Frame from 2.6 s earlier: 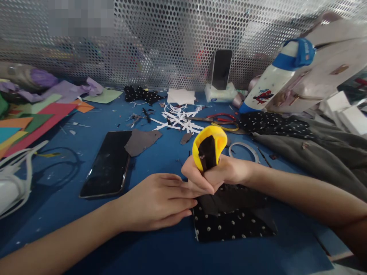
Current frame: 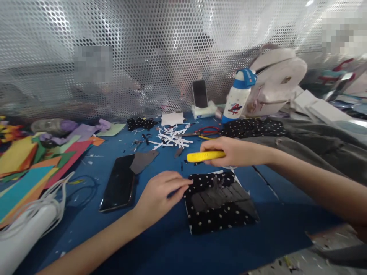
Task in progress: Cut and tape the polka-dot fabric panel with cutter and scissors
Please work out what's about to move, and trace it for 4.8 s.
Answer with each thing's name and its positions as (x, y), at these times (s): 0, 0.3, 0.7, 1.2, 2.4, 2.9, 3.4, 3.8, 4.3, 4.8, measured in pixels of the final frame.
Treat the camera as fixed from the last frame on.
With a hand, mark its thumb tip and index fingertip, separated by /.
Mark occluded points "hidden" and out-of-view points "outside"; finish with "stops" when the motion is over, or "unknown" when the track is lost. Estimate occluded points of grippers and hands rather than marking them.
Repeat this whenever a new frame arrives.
yellow utility cutter: (205, 157) (210, 157) (213, 174) (227, 201) (226, 199) (225, 192) (223, 186) (223, 180) (223, 174) (223, 175)
black polka-dot fabric panel with gray strip: (219, 201) (219, 201) (220, 204) (221, 206) (212, 202) (220, 204) (235, 215) (237, 216) (234, 216) (232, 216)
left hand: (187, 186)/(194, 183) (198, 178)/(195, 173) (195, 177)/(188, 177) (195, 182)/(197, 187) (194, 193)/(194, 189) (201, 210)/(204, 189) (215, 235)/(219, 202) (220, 228)/(228, 200) (223, 193)/(221, 197) (209, 192)/(214, 199)
right hand: (208, 163)/(210, 160) (214, 163)/(210, 161) (219, 173)/(210, 168) (221, 186)/(215, 184) (221, 184)/(214, 186) (219, 179)/(212, 178) (217, 178)/(211, 174) (219, 176)/(214, 173) (220, 172)/(215, 168) (221, 172)/(216, 168)

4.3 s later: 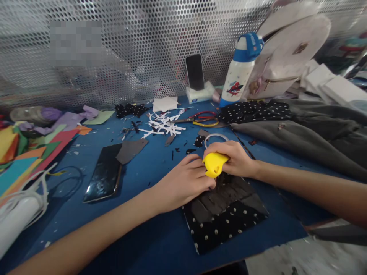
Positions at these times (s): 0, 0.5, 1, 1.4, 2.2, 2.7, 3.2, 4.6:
yellow utility cutter: (214, 163) (215, 164) (214, 163) (222, 155) (216, 131) (220, 132) stops
scissors with red and yellow handles: (196, 120) (196, 120) (196, 120) (196, 120) (196, 120) (196, 120) (208, 98) hidden
black polka-dot fabric panel with gray strip: (222, 209) (219, 210) (206, 210) (204, 209) (204, 209) (204, 211) (184, 206) (199, 198)
left hand: (212, 185)/(211, 189) (196, 184)/(202, 191) (186, 189)/(193, 190) (193, 189)/(195, 187) (196, 194)/(201, 180) (194, 194)/(194, 198) (171, 188)/(170, 194) (183, 198)/(187, 197)
right hand: (210, 162)/(205, 157) (211, 163)/(206, 158) (212, 161)/(206, 156) (216, 154)/(209, 150) (214, 135)/(210, 128) (207, 123)/(201, 118) (208, 110)/(215, 105) unknown

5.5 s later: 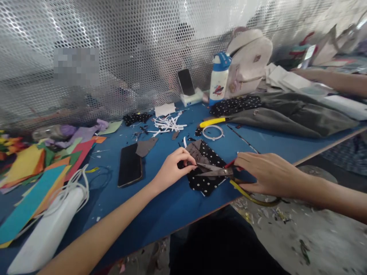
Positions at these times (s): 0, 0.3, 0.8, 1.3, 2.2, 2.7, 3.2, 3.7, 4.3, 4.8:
scissors with red and yellow handles: (231, 173) (225, 173) (225, 174) (222, 168) (219, 166) (236, 158) (229, 165) (233, 162) (221, 148) (209, 139)
black polka-dot fabric panel with gray strip: (205, 167) (205, 168) (204, 167) (204, 166) (203, 166) (205, 165) (206, 166) (203, 163) (207, 164) (206, 159)
left hand: (195, 166)/(195, 168) (196, 166)/(196, 168) (196, 166)/(195, 168) (196, 164)/(196, 167) (196, 164)/(195, 166) (193, 160)/(193, 163) (192, 158)/(192, 161) (174, 148)/(177, 150) (183, 168)/(198, 171) (185, 162)/(197, 162)
right hand: (238, 181)/(240, 171) (230, 182)/(236, 173) (230, 183)/(235, 175) (229, 187)/(234, 166) (226, 170)/(229, 163) (244, 166)/(249, 159) (240, 168)/(239, 162) (245, 165)/(244, 160) (230, 152)/(233, 150) (220, 142)/(213, 136)

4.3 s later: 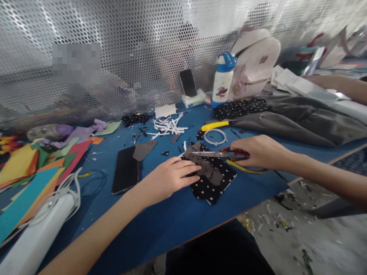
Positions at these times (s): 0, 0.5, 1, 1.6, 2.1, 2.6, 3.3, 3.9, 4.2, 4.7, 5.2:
scissors with red and yellow handles: (225, 155) (212, 146) (197, 133) (211, 130) (208, 138) (198, 136) (191, 133) (204, 102) (200, 127) (195, 135) (196, 126)
left hand: (182, 176)/(199, 180) (185, 170)/(198, 171) (194, 135)/(199, 134) (207, 129)/(211, 128) (201, 130)/(204, 131) (189, 123)/(188, 128) (176, 109)/(181, 128) (142, 91)/(154, 122) (151, 93)/(151, 127) (163, 106)/(151, 129) (161, 96)/(162, 122)
right hand: (234, 159)/(238, 157) (224, 149)/(216, 141) unknown

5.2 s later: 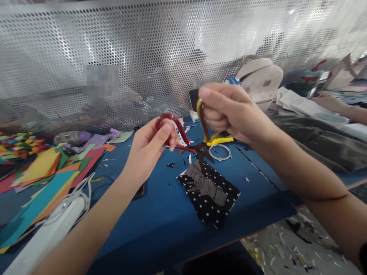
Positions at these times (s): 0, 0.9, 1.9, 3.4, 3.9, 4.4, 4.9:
scissors with red and yellow handles: (201, 147) (201, 154) (199, 129) (195, 155) (197, 146) (178, 145) (176, 139)
left hand: (174, 122)/(173, 141) (177, 117)/(159, 147) (133, 106)/(150, 125) (165, 121)/(156, 147) (168, 121)/(174, 122) (164, 120)/(177, 109) (184, 137)/(192, 120)
right hand: (196, 91)/(222, 110) (187, 110)/(218, 117) (231, 44)/(250, 79) (192, 103)/(222, 118) (213, 85)/(227, 111) (196, 102)/(199, 109) (180, 141)/(182, 127)

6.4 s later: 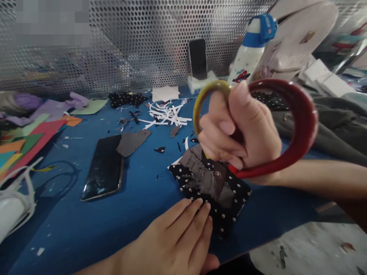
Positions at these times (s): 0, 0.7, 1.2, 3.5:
scissors with red and yellow handles: (232, 149) (222, 164) (221, 164) hidden
left hand: (215, 256)/(212, 221) (215, 253)/(213, 222) (207, 236)/(212, 213) (207, 237)/(211, 216)

